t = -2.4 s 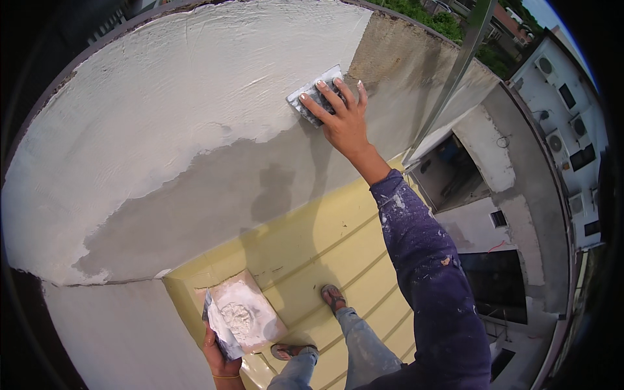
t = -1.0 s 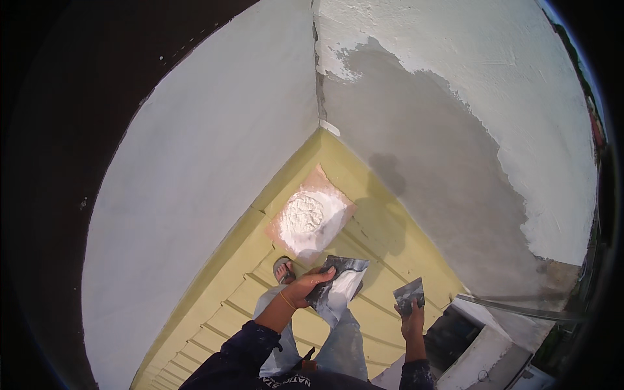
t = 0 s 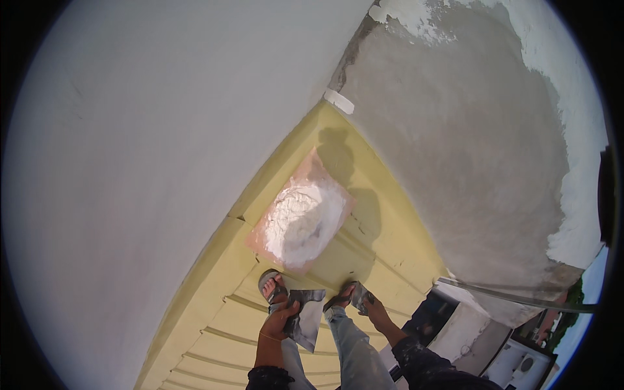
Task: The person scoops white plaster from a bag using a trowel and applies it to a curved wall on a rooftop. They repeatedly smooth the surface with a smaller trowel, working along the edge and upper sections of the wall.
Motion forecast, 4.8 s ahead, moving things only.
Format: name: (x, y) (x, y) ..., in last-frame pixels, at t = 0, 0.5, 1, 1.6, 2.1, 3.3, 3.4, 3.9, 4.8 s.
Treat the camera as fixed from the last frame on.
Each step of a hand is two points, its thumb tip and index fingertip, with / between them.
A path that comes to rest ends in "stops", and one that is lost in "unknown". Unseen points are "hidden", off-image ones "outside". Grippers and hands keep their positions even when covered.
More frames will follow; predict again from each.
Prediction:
small metal plaster scraper: (361, 296) (354, 292) (374, 273) (486, 202) (463, 177) outside outside outside (403, 11)
large metal plaster scraper: (304, 317) (297, 319) (288, 293) (374, 195) (347, 172) (349, 263) stops
left hand: (297, 302)/(298, 297) (289, 304)/(292, 301) (278, 279)/(285, 273) (344, 135)/(358, 139) (323, 139)/(338, 142) (342, 250)/(347, 252) stops
right hand: (363, 300)/(363, 294) (356, 297)/(357, 290) (376, 280)/(376, 266) (498, 261)/(473, 239) (481, 212)/(451, 194) (469, 10)/outside (476, 18)/outside (426, 14)/outside (421, 29)/(387, 15)

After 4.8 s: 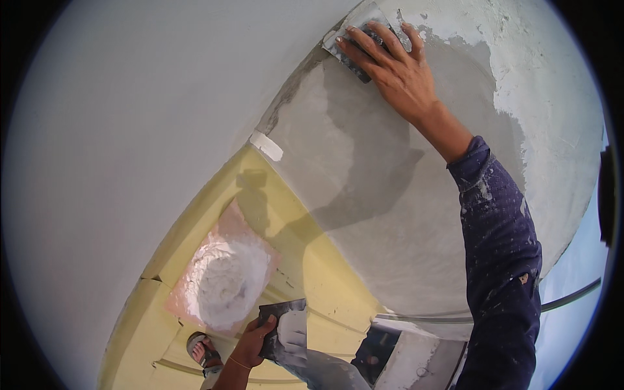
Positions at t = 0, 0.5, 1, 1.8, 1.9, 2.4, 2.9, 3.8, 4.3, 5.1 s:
small metal plaster scraper: (360, 42) (368, 53) (265, 256) (267, 268) (274, 259) (258, 275) (250, 285) (261, 275) (288, 291) (257, 276)
large metal plaster scraper: (285, 331) (267, 315) (236, 223) (202, 236) (218, 238) (253, 240) (247, 241) (212, 259) (238, 274) (211, 263)
left hand: (272, 316)/(280, 317) (255, 298)/(264, 299) (226, 220)/(253, 218) (186, 218)/(197, 209) (203, 214)/(217, 207) (244, 209)/(258, 205) (235, 222)/(244, 214) (205, 244)/(214, 245) (225, 258)/(240, 259) (193, 246)/(207, 241)
right hand: (375, 64)/(340, 44) (383, 69)/(347, 46) (286, 268)/(250, 285) (281, 273)/(261, 270) (288, 266)/(266, 263) (271, 283)/(251, 280) (260, 292)/(244, 291) (272, 281)/(256, 279) (279, 302)/(282, 291) (284, 293)/(248, 293)

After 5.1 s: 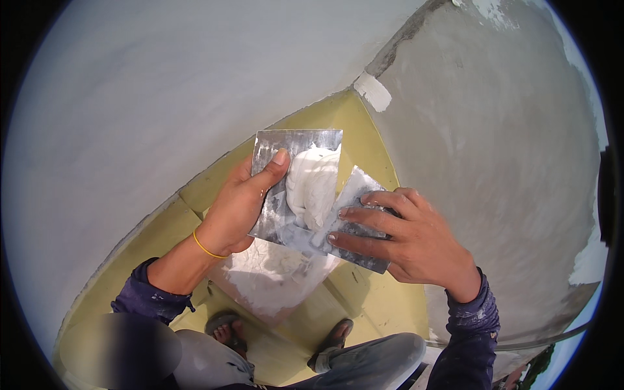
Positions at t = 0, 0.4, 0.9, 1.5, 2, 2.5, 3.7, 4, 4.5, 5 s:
small metal plaster scraper: (361, 220) (362, 226) (390, 78) (390, 78) (390, 163) (381, 142) (364, 193) (359, 198) (364, 220) (410, 64)
large metal plaster scraper: (296, 189) (271, 172) (269, 199) (271, 201) (297, 195) (283, 201) (288, 204) (283, 211) (298, 212) (272, 194)
left hand: (281, 150)/(296, 161) (251, 141)/(267, 146) (247, 171)/(262, 175) (252, 174)/(265, 177) (278, 164)/(300, 173) (261, 168)/(287, 176) (269, 173)/(295, 182) (265, 175)/(290, 179) (290, 175)/(301, 184) (254, 166)/(268, 171)
right hand: (391, 254)/(343, 245) (384, 247)/(345, 243) (394, 94)/(378, 79) (392, 88)/(376, 74) (390, 183)/(375, 150) (389, 158)/(371, 141) (354, 221)/(342, 200) (362, 223)/(334, 209) (380, 250)/(343, 239) (419, 81)/(395, 64)

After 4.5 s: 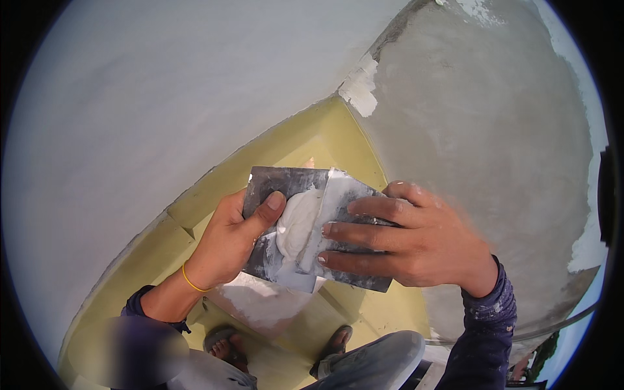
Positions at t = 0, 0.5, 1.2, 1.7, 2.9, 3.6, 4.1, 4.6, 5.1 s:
small metal plaster scraper: (352, 231) (393, 66) (421, 85) (410, 29) (354, 217) (350, 212) (439, 10) (434, 9) (434, 129)
large metal plaster scraper: (285, 226) (258, 209) (260, 215) (264, 218) (279, 225) (259, 194) (258, 203) (267, 209) (292, 204)
left hand: (274, 190)/(287, 198) (238, 181)/(254, 185) (241, 188)/(254, 189) (246, 190)/(261, 189) (259, 188)/(288, 194) (237, 174)/(253, 172) (232, 181)/(248, 184) (243, 186)/(257, 188) (269, 171)/(294, 177)
right hand: (370, 260)/(332, 251) (403, 83)/(378, 67) (430, 99)/(407, 83) (421, 43)/(396, 30) (363, 242)/(330, 227) (367, 235)/(332, 229) (458, 22)/(426, 9) (453, 24)/(421, 9) (454, 165)/(424, 127)

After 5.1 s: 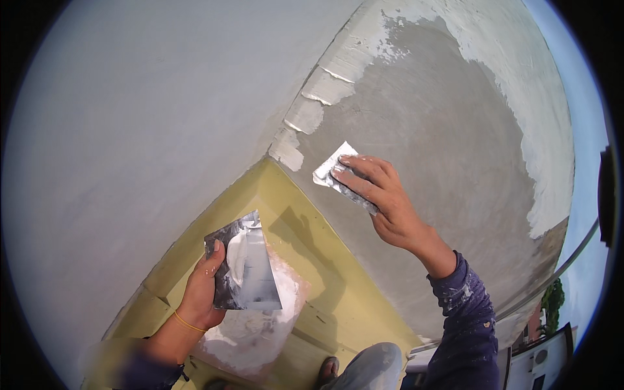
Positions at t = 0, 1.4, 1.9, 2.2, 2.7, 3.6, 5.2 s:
small metal plaster scraper: (346, 177) (353, 44) (356, 44) (393, 81) (340, 65) (342, 89) (321, 95)
large metal plaster scraper: (243, 264) (232, 276) (237, 279) (226, 280) (231, 282) (228, 283) (227, 289)
left hand: (219, 241)/(240, 242) (207, 256)/(231, 255) (214, 257)/(238, 256) (204, 259)/(227, 258) (209, 261)/(233, 261) (203, 262)/(228, 260) (206, 267)/(231, 267)
right hand: (373, 200)/(335, 180) (366, 50)/(341, 38) (373, 53)/(345, 41) (410, 93)/(380, 75) (355, 70)/(329, 60) (351, 96)/(330, 83) (328, 103)/(314, 92)

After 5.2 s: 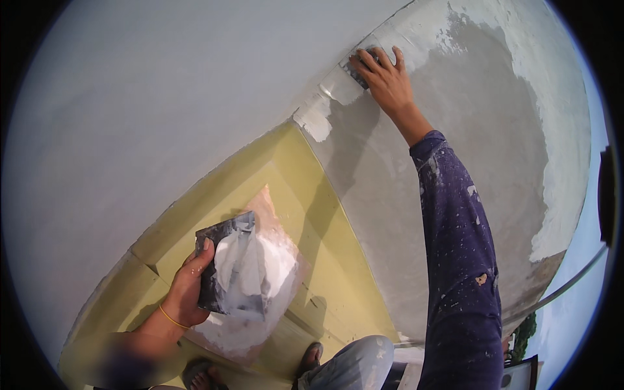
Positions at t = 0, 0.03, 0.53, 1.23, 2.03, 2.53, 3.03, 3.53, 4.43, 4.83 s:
small metal plaster scraper: (363, 64) (363, 64) (384, 134) (332, 122) (337, 88) (350, 122) (325, 104) (351, 125) (292, 230) (274, 198)
large metal plaster scraper: (230, 265) (231, 265) (232, 263) (219, 259) (226, 269) (222, 269) (220, 272) (213, 265) (196, 253) (189, 264)
left hand: (209, 237)/(236, 238) (210, 237)/(236, 238) (211, 234)/(239, 232) (195, 232)/(222, 232) (205, 241)/(234, 242) (203, 241)/(228, 246) (202, 244)/(226, 248) (198, 246)/(217, 245) (178, 220)/(209, 223) (148, 222)/(192, 239)
right hand: (369, 74)/(356, 60) (369, 74)/(355, 59) (392, 150)/(374, 126) (341, 140)/(321, 123) (345, 95)/(330, 83) (354, 135)/(340, 118) (327, 113)/(311, 97) (350, 147)/(342, 131) (300, 245)/(281, 228) (275, 205)/(274, 182)

